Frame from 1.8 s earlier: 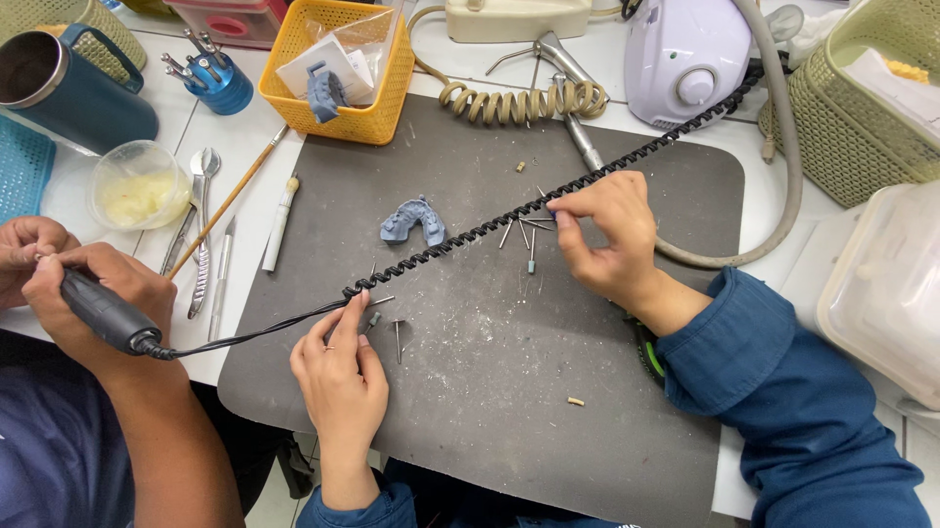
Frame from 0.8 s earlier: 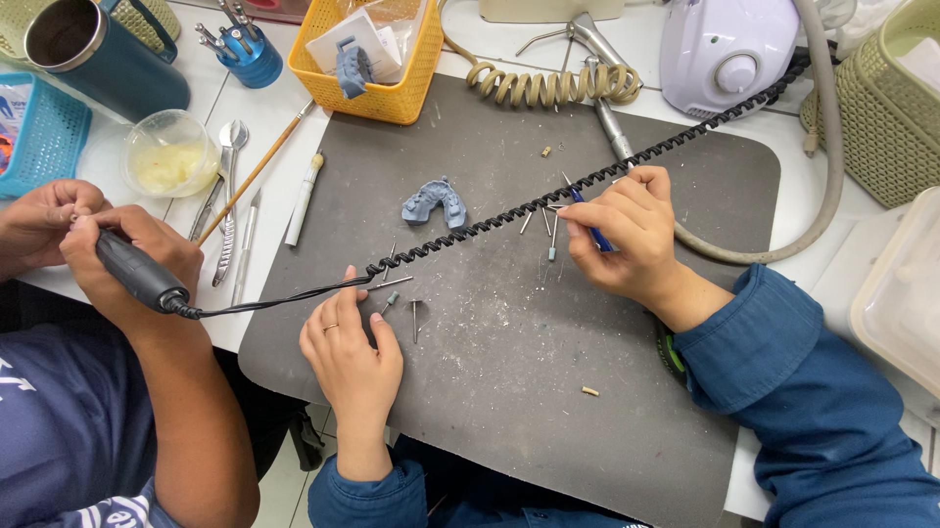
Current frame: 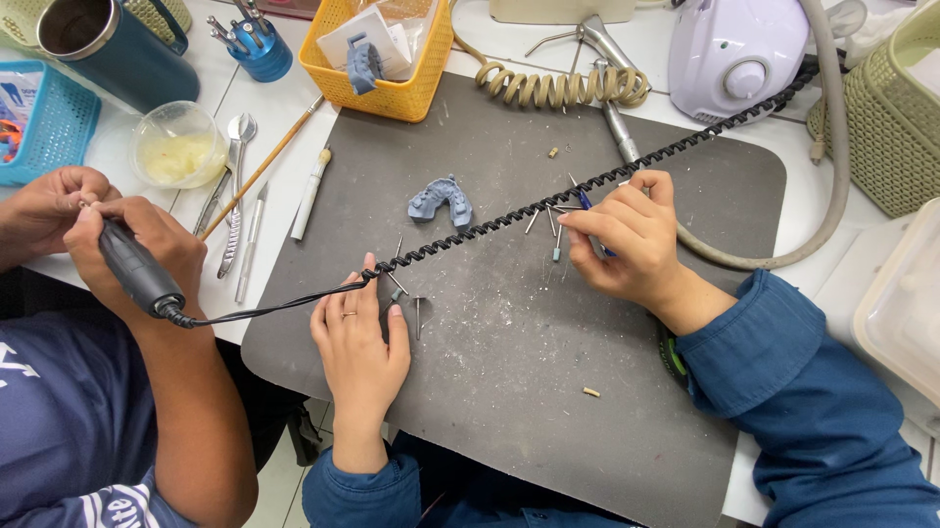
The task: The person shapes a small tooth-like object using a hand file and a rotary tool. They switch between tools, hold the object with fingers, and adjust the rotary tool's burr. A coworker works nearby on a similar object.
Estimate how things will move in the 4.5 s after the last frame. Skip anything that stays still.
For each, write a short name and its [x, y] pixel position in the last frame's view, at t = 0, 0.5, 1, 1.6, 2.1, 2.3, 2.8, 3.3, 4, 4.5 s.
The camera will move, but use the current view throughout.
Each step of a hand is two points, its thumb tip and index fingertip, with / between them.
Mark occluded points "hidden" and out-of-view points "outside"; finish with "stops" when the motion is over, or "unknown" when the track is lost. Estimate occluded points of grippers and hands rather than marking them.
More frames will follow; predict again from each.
cutting disc on metal mandrel: [419, 311] [419, 311] [419, 311] [419, 311] [419, 311] [419, 311] [419, 311] [419, 311] [419, 311] [385, 259]
green-tipped bur: [397, 295] hidden hidden hidden hidden hidden [401, 265] stops
long steel bur: [398, 285] hidden hidden hidden [402, 255] [406, 251] [411, 244] stops
left hand: [394, 309]/[368, 258] [393, 286]/[404, 236] [387, 299]/[417, 250] [390, 267]/[417, 226] [390, 266]/[400, 231] [380, 277]/[402, 235] [366, 278]/[390, 235] [393, 282]/[399, 241] [397, 295]/[395, 237] [376, 260]/[361, 223]

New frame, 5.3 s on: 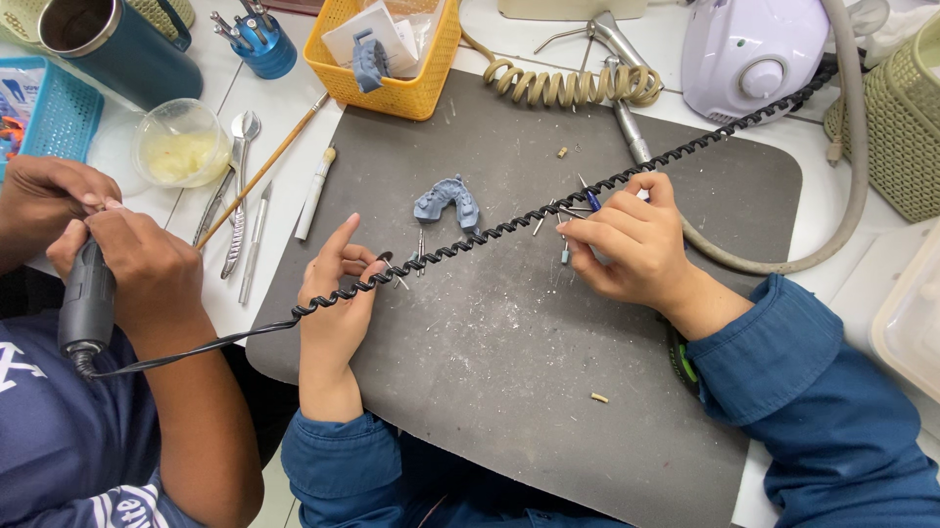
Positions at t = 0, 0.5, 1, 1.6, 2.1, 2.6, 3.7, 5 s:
cutting disc on metal mandrel: [391, 265] [397, 292] [393, 261] [405, 283] [415, 301] [414, 283] [388, 255] [402, 252]
green-tipped bur: [407, 268] [407, 268] [407, 268] [407, 268] [407, 268] hidden hidden [415, 244]
left hand: [381, 271]/[355, 221] [388, 282]/[362, 234] [392, 282]/[360, 237] [368, 269]/[349, 231] [367, 296]/[383, 248] [405, 294]/[409, 247] [388, 274]/[371, 221] [410, 300]/[423, 247]

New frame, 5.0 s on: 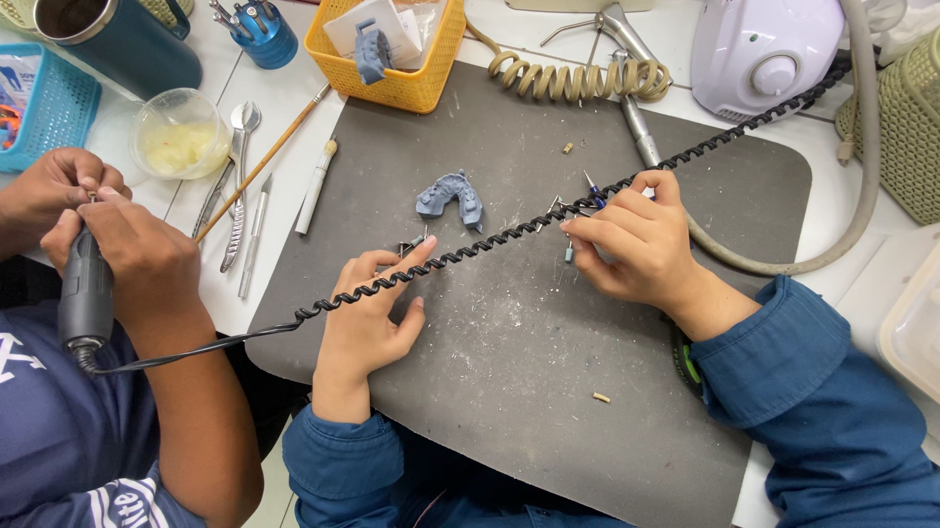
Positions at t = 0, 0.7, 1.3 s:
left hand: [411, 297]/[425, 244] [381, 271]/[382, 231] [389, 286]/[405, 269]

